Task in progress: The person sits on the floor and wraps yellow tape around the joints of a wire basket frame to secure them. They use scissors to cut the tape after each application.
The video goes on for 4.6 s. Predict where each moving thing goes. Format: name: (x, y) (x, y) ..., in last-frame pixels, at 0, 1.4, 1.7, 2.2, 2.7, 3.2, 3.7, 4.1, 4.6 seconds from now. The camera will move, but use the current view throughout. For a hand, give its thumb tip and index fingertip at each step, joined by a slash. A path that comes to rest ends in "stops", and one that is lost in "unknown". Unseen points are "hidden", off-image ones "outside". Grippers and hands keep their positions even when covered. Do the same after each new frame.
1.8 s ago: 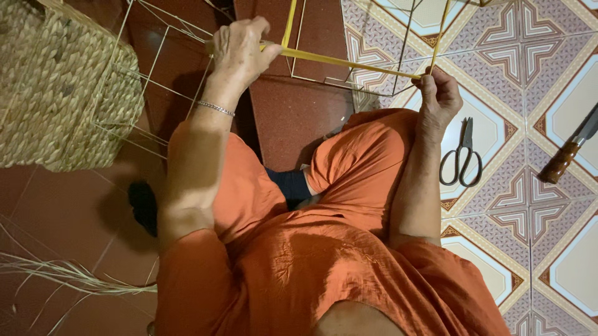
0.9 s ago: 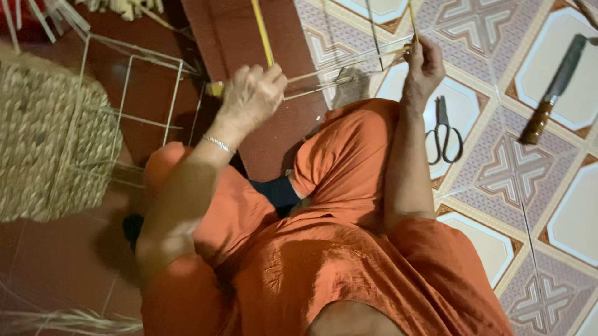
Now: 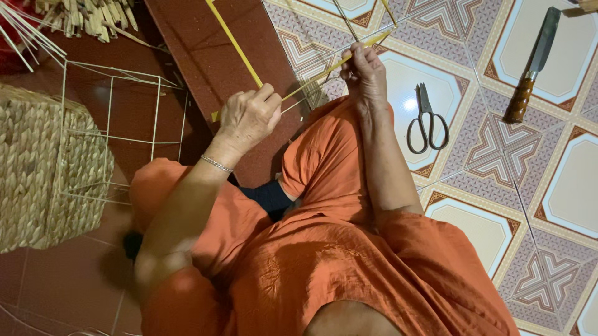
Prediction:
roll of yellow tape: (234, 114) (244, 114) (239, 118) (261, 124) (249, 119) (251, 124) (260, 121) (229, 103) (256, 84)
wire basket frame with yellow tape: (304, 39) (310, 47) (312, 44) (311, 38) (307, 40) (312, 44) (304, 36) (290, 26) (277, 26)
left hand: (277, 104)/(269, 106) (277, 106)/(269, 100) (276, 104)/(276, 96) (280, 104)/(274, 102) (273, 108)/(261, 90) (251, 118)/(254, 125) (262, 113)/(261, 127) (219, 83)/(233, 114) (221, 74)/(257, 83)
right hand: (356, 49)/(355, 51) (290, 96)/(293, 89) (289, 95)/(288, 92) (295, 98)/(297, 89) (272, 106)/(274, 98) (272, 98)/(278, 95) (265, 98)/(272, 96) (268, 53)/(273, 58) (346, 46)/(347, 58)

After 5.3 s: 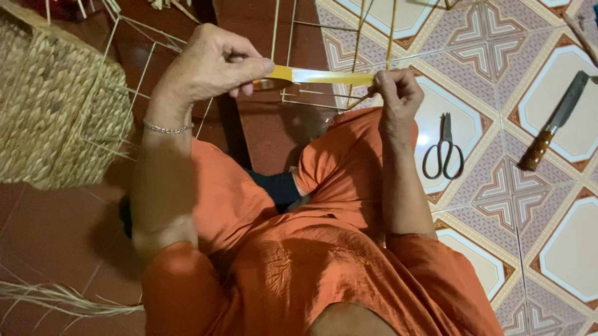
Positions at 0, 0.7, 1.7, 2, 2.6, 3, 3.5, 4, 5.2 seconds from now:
roll of yellow tape: (259, 77) (231, 64) (272, 100) (277, 101) (283, 103) (310, 98) (355, 97) (363, 102) (321, 53)
wire basket frame with yellow tape: (335, 42) (335, 42) (333, 31) (323, 31) (323, 19) (304, 19) (294, 25) (299, 23) (342, 27)
left hand: (264, 65)/(262, 69) (274, 61)/(259, 37) (323, 93)/(317, 99) (335, 93)/(323, 97) (341, 101)/(322, 103) (372, 94)/(358, 88) (359, 113)/(371, 59) (353, 140)/(360, 123) (323, 38)/(311, 46)
right hand: (384, 75)/(383, 82) (385, 70)/(386, 76) (403, 39)/(411, 49) (379, 56)/(374, 62) (413, 25)/(419, 36) (416, 7)/outside (392, 63)/(384, 66) (408, 49)/(398, 58) (471, 55)/(467, 53)

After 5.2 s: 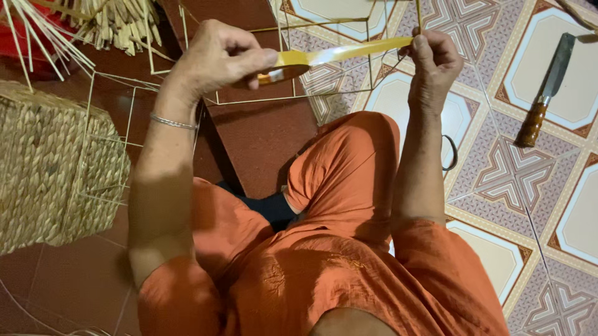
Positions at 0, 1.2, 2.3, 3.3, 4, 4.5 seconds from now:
roll of yellow tape: (273, 69) (140, 101) (145, 112) (198, 121) (202, 123) (203, 127)
wire basket frame with yellow tape: (294, 39) (290, 34) (281, 46) (300, 39) (312, 39) (319, 34)
left hand: (269, 55)/(263, 65) (165, 86)/(138, 86) (203, 90)/(194, 90) (255, 103)/(243, 106) (257, 102)/(246, 107) (254, 103)/(242, 90)
right hand: (420, 38)/(417, 37) (433, 23)/(433, 25) (381, 28)/(376, 20) (428, 6)/outside (322, 58)/(309, 67) (273, 82)/(275, 84)

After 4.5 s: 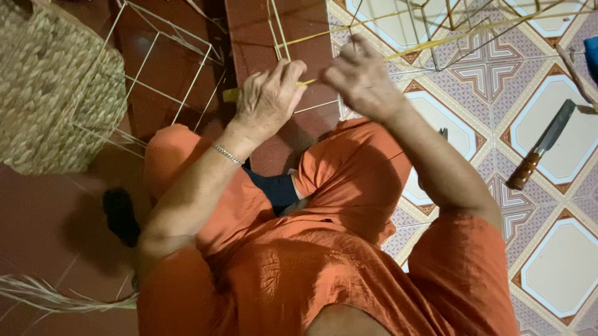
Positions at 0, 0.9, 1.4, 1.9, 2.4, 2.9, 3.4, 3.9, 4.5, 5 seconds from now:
roll of yellow tape: (247, 95) (264, 96) (273, 105) (274, 80) outside outside (207, 12) (149, 39) hidden hidden
wire basket frame with yellow tape: (392, 39) (386, 39) (386, 24) (410, 15) (385, 10) (359, 6) (342, 17) (340, 3) outside (344, 5)
left hand: (304, 86)/(299, 70) (259, 101)/(252, 73) (273, 88)/(270, 96) (251, 61)/(265, 86) outside outside outside (203, 9)/(147, 10) (198, 2)/outside (220, 3)/(196, 12)
right hand: (325, 72)/(326, 74) (303, 76)/(307, 75) (292, 69)/(304, 70) (327, 16)/(327, 17) unknown

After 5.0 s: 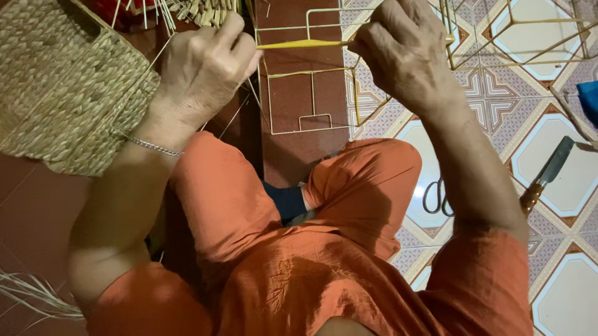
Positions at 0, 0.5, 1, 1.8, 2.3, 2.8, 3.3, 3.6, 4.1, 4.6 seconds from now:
roll of yellow tape: hidden hidden (239, 78) (224, 83) (229, 83) (236, 68) (215, 89) (225, 97) (236, 83) hidden
wire basket frame with yellow tape: (350, 58) (349, 59) (349, 62) (354, 57) (351, 53) (348, 54) (342, 51) (339, 49) (354, 42) (377, 56)
left hand: (252, 48)/(233, 53) (258, 45)/(251, 44) (262, 55)/(257, 53) (261, 53)/(255, 51) (262, 48)/(259, 50) (247, 81)/(233, 19) (208, 61)/(215, 53) (233, 67)/(242, 57) (235, 83)/(237, 62) (321, 42)/(326, 13)
right hand: (355, 43)/(372, 40) (385, 42)/(396, 33) (439, 47)/(447, 44) (306, 51)/(312, 37) (309, 47)/(324, 44) (307, 50)/(314, 44) (301, 47)/(319, 56) (302, 39)/(297, 9) (273, 17)/(274, 20) (448, 5)/(447, 7)

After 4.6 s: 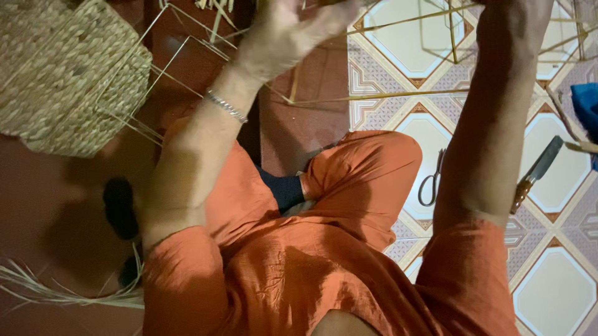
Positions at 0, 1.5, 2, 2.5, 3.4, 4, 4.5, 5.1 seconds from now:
roll of yellow tape: hidden (318, 66) (252, 64) (238, 71) hidden hidden hidden hidden
wire basket frame with yellow tape: (392, 39) (391, 77) (385, 68) (392, 66) (393, 70) (385, 65) (391, 64) (381, 60)
left hand: (344, 23)/outside (315, 47)/(314, 56) (275, 55)/(255, 55) (277, 64)/(243, 56) (294, 66)/(286, 60) (294, 63)/(287, 62) (316, 93)/(307, 92) (327, 101)/(322, 99)
right hand: outside (496, 91)/(488, 91) (495, 91)/(490, 90) (494, 91)/(489, 92) (410, 86)/(419, 81) (488, 99)/(494, 103) (515, 94)/(515, 92) (517, 59)/(502, 64)

